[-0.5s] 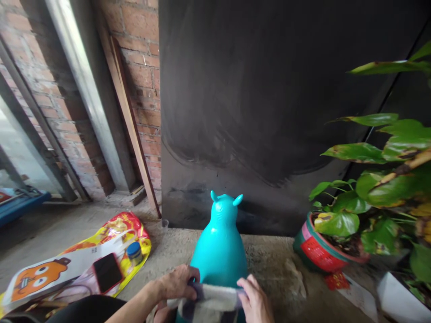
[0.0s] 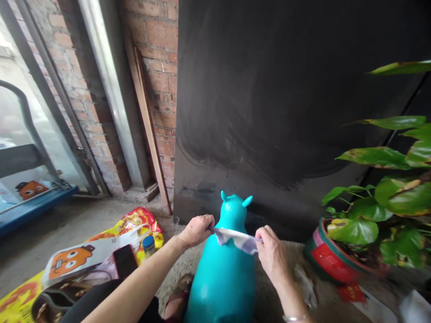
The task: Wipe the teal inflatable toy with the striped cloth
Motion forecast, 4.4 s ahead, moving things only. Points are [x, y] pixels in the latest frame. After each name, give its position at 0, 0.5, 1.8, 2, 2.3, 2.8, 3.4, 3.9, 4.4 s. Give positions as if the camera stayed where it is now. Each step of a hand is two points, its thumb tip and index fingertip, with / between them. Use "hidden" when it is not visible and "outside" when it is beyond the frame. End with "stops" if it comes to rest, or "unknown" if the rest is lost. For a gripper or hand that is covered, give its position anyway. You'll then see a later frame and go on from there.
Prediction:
purple and white striped cloth: [235, 240] [226, 270] [228, 259] [228, 265] [226, 255] [227, 272] [229, 248] [232, 262] [227, 275]
left hand: [209, 234]/[211, 232] [208, 270]/[210, 262] unknown
right hand: [259, 238]/[257, 244] [247, 288]/[243, 280] [225, 264]/[241, 257] [228, 254]/[241, 246] [230, 242]/[240, 233] [233, 277]/[243, 269] [241, 236]/[245, 229] [244, 275]/[244, 271] [235, 278]/[244, 271]

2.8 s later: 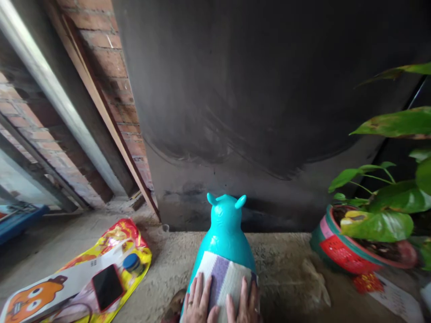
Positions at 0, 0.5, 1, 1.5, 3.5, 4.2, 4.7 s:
purple and white striped cloth: [225, 287] [225, 258] [230, 275] [224, 292] [223, 282] [218, 267] [219, 270]
left hand: [212, 308]/[209, 282] [226, 260]/[218, 242] [225, 289]/[223, 264] [217, 308]/[216, 281] [212, 287]/[210, 266] [208, 263]/[204, 251] [205, 264]/[204, 253]
right hand: [231, 294]/[244, 280] [238, 242]/[242, 232] [244, 288]/[245, 281] [234, 296]/[245, 282] [224, 305]/[227, 278] [212, 275]/[216, 257] [213, 285]/[212, 269]

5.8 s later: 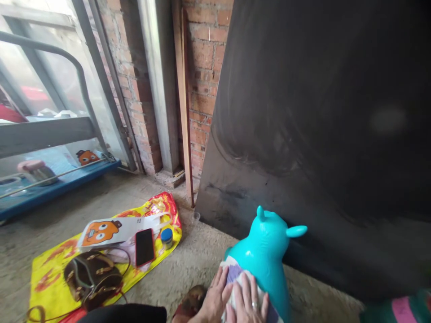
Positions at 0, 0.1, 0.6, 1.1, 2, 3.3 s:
purple and white striped cloth: [239, 289] [244, 280] [240, 298] [249, 304] [244, 312] [253, 289]
left hand: [232, 283]/[225, 268] [233, 265]/[226, 256] [229, 304]/[225, 282] [233, 299]/[229, 276] outside/[224, 294] [246, 292]/[238, 263]
right hand: [230, 292]/[234, 276] [233, 280]/[234, 263] [236, 315]/[238, 298] [249, 300]/[262, 285] [246, 314]/[265, 306] [260, 282]/[273, 272]

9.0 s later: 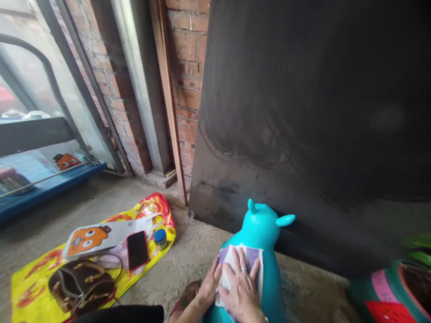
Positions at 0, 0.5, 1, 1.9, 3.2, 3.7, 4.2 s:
purple and white striped cloth: [237, 276] [233, 303] [241, 281] [240, 303] [254, 273] [251, 267] [249, 286]
left hand: [220, 266]/[217, 259] [216, 314]/[211, 294] [225, 275]/[220, 260] [225, 310]/[217, 284] [245, 265]/[242, 245] unknown

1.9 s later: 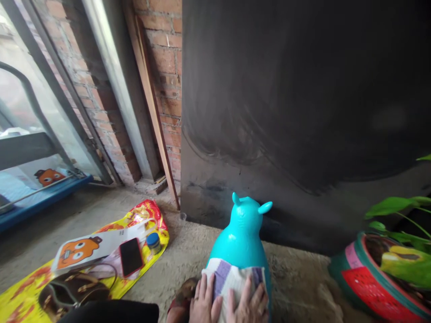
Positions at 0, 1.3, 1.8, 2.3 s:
purple and white striped cloth: [232, 289] [243, 261] [241, 256] [239, 272]
left hand: [217, 296]/[210, 276] [236, 255]/[232, 238] unknown
right hand: [235, 290]/[250, 279] [254, 243]/[260, 236] [252, 271]/[264, 265] [249, 269]/[262, 263]

